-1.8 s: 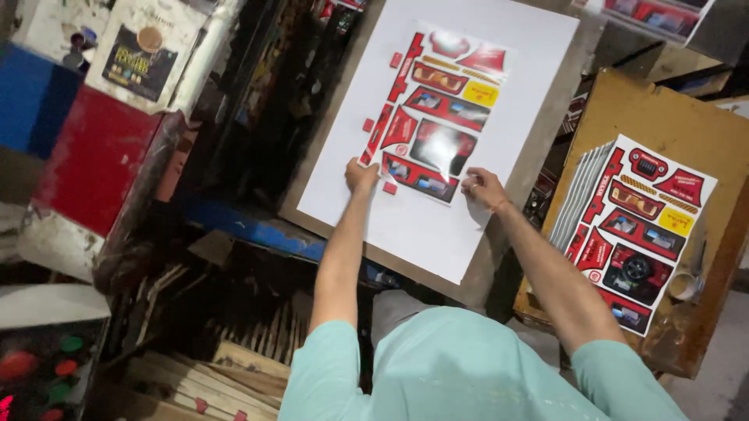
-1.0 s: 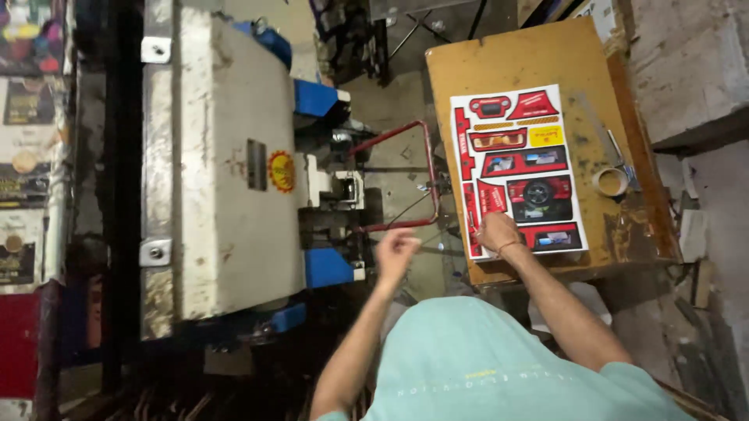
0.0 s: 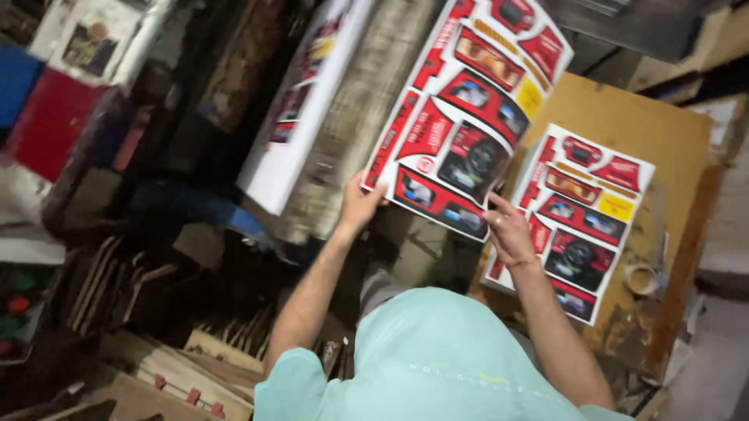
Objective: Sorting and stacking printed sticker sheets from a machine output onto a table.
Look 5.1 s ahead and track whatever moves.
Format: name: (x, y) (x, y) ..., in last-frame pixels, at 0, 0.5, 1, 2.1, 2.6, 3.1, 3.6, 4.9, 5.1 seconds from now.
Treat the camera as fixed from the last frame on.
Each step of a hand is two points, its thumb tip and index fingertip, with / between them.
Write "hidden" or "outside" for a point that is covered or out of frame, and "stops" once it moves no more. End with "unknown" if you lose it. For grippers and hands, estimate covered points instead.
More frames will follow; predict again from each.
red car sticker sheet: (466, 111) (381, 98) (330, 79) (330, 79) (330, 79) (330, 79) hidden hidden hidden
red car sticker sheet: (579, 222) (579, 222) (579, 222) (605, 237) (421, 99) (366, 88) (311, 49) stops
red car sticker sheet: hidden hidden hidden hidden (583, 217) (583, 217) (583, 217) (501, 156) (436, 104)
left hand: (389, 185)/(389, 174) (332, 147)/(326, 147) (294, 156)/(286, 148) (549, 271)/(548, 251) (361, 171)/(358, 161) (343, 150)/(334, 151) (297, 173)/(289, 164) (462, 198)/(461, 183) (378, 165)/(376, 158)
right hand: (487, 217)/(486, 199) (411, 165)/(419, 154) (480, 202)/(492, 197) (580, 303)/(592, 291) (462, 192)/(465, 172) (424, 174)/(426, 160) (512, 227)/(521, 233) (533, 239)/(530, 219) (473, 189)/(476, 170)

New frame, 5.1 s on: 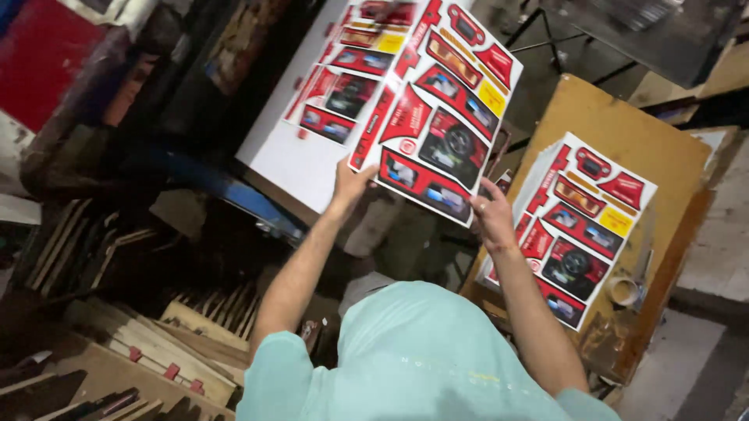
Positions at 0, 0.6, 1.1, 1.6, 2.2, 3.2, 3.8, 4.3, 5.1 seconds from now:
red car sticker sheet: (442, 108) (388, 99) hidden hidden hidden hidden hidden hidden hidden
red car sticker sheet: (582, 230) (582, 230) (582, 230) (577, 241) (548, 179) outside stops
red car sticker sheet: hidden hidden hidden hidden (594, 236) (594, 236) (589, 236) (584, 238) (415, 80)
left hand: (379, 166)/(377, 158) (329, 140)/(321, 140) (337, 176)/(331, 163) (519, 311)/(519, 298) (499, 226)/(500, 204) (323, 143)/(312, 135) (459, 225)/(459, 213) (556, 277)/(550, 260) (355, 133)/(346, 129)
right hand: (472, 198)/(476, 179) (413, 160)/(415, 148) (501, 265)/(520, 270) (527, 275)/(530, 275) (540, 267)/(536, 248) (448, 177)/(450, 165) (516, 265)/(522, 269) (580, 302)/(591, 298) (436, 156)/(446, 145)

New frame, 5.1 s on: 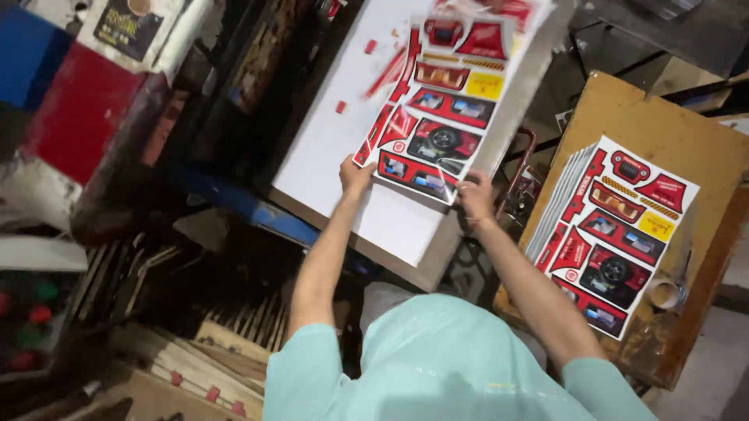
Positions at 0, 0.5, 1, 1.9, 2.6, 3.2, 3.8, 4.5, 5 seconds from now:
red car sticker sheet: (435, 108) (415, 100) hidden hidden (524, 33) hidden hidden hidden hidden
red car sticker sheet: (620, 236) (620, 236) (620, 236) (606, 244) (454, 121) (498, 129) (586, 247) (543, 180) (423, 99)
left hand: (376, 163)/(367, 159) (350, 152)/(343, 151) (330, 158)/(324, 158) (569, 281)/(569, 266) (381, 156)/(371, 151) (424, 193)/(419, 175) (499, 266)/(498, 257) (493, 219)/(492, 198) (363, 147)/(356, 146)
right hand: (460, 184)/(468, 171) (462, 177)/(460, 162) (531, 289)/(555, 293) (598, 315)/(600, 300) (477, 187)/(510, 183) (552, 206)/(566, 187) (571, 327)/(582, 310) (543, 257)/(535, 238) (448, 164)/(456, 152)

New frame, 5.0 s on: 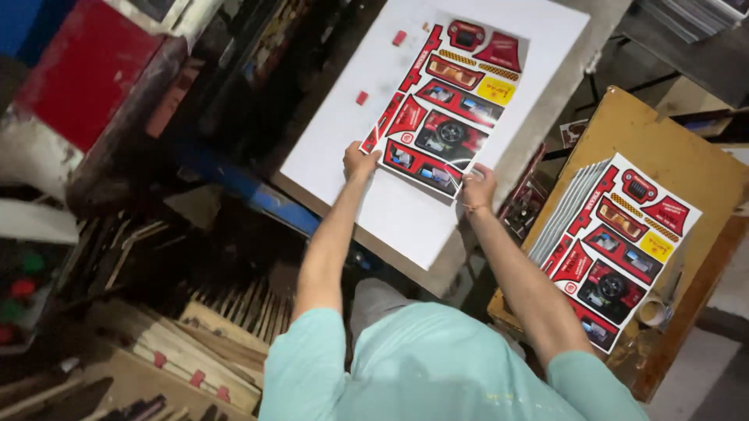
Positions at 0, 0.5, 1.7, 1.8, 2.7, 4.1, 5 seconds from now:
red car sticker sheet: (447, 108) (430, 93) (430, 93) (430, 93) (430, 93) hidden hidden
red car sticker sheet: (620, 251) (620, 251) (631, 270) (636, 273) (455, 107) hidden (640, 65)
red car sticker sheet: hidden hidden hidden hidden (632, 248) (646, 274) (472, 110)
left hand: (380, 150)/(372, 148) (350, 146)/(344, 142) (598, 311)/(596, 295) (613, 311)/(613, 294) (392, 146)/(382, 143) (590, 312)/(583, 300) (402, 148)/(391, 146)
right hand: (464, 176)/(472, 164) (478, 177)/(479, 163) (616, 331)/(626, 324) (619, 335)/(622, 322) (479, 179)/(482, 166) (613, 330)/(626, 323) (482, 172)/(491, 161)

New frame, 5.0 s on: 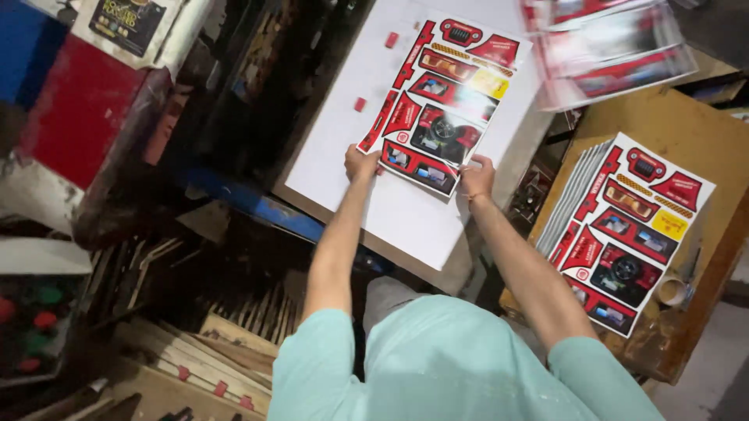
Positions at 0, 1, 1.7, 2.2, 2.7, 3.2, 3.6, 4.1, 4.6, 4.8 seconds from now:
red car sticker sheet: (445, 108) hidden hidden (386, 91) (386, 91) hidden hidden hidden hidden hidden
red car sticker sheet: (632, 234) (657, 257) (662, 257) (507, 125) (428, 97) (387, 69) stops
red car sticker sheet: hidden hidden hidden (625, 231) (625, 231) (625, 231) (625, 235) (640, 239) (578, 143) (487, 99)
left hand: (380, 152)/(370, 151) (503, 248)/(501, 237) (613, 293)/(612, 273) (416, 183)/(413, 171) (371, 146)/(361, 146) (362, 181)/(354, 171) (516, 249)/(516, 236) (605, 287)/(600, 268) (469, 195)/(469, 185) (397, 163)/(392, 158)
right hand: (463, 168)/(472, 156) (550, 281)/(564, 285) (620, 307)/(629, 294) (519, 208)/(524, 186) (459, 169)/(461, 150) (561, 245)/(573, 251) (561, 272)/(565, 274) (625, 307)/(641, 299) (560, 229)/(559, 205) (491, 185)/(495, 169)

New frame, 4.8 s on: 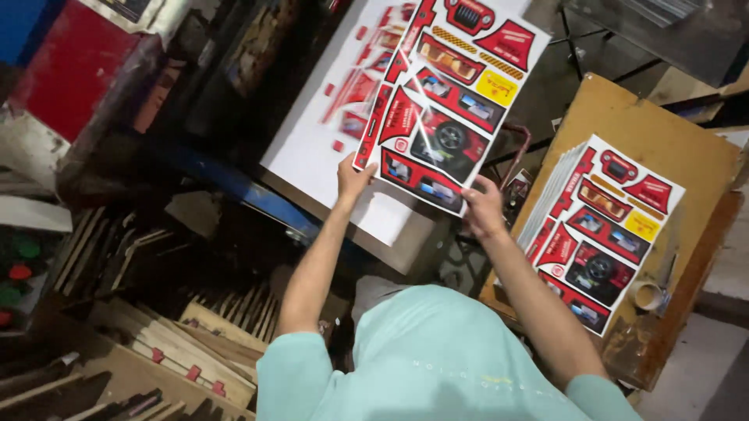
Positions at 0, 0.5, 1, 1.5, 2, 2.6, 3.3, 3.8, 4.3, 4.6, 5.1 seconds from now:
red car sticker sheet: (451, 103) (408, 83) (493, 10) (493, 10) (493, 10) (493, 10) hidden hidden hidden hidden hidden
red car sticker sheet: (609, 234) (609, 234) (609, 234) (623, 255) (619, 233) (435, 101) (375, 70) stops
red car sticker sheet: hidden hidden hidden hidden (614, 242) (614, 242) (614, 242) (601, 245) (601, 237) (572, 183) (447, 109)
left hand: (376, 165)/(372, 161) (360, 148)/(353, 148) (362, 188)/(356, 179) (548, 321)/(551, 303) (581, 278)/(587, 254) (378, 148)/(369, 144) (338, 168)/(330, 159) (516, 262)/(517, 251) (597, 289)/(594, 268) (564, 243)/(567, 220) (387, 151)/(380, 148)
right hand: (465, 190)/(470, 175) (454, 174)/(455, 160) (525, 267)/(542, 273) (556, 287)/(558, 284) (582, 303)/(579, 284) (459, 167)/(466, 156) (536, 222)/(543, 220) (549, 277)/(555, 283) (614, 317)/(628, 311) (583, 277)/(579, 256) (468, 171)/(476, 160)

